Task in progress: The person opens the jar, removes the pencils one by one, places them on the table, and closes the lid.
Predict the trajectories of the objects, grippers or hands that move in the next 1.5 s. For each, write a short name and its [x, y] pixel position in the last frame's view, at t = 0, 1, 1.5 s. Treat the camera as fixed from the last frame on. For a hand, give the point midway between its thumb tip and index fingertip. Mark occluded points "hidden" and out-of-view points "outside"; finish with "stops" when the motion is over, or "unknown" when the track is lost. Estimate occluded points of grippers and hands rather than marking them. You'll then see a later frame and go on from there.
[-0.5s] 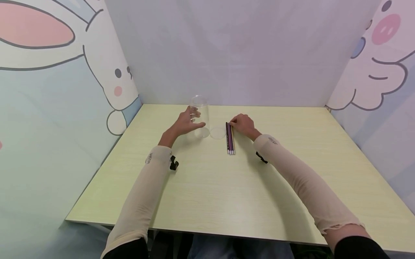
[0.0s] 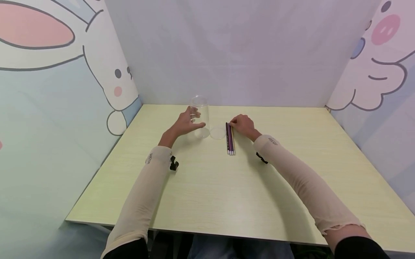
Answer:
right hand: [230, 123] [219, 122] [212, 133]

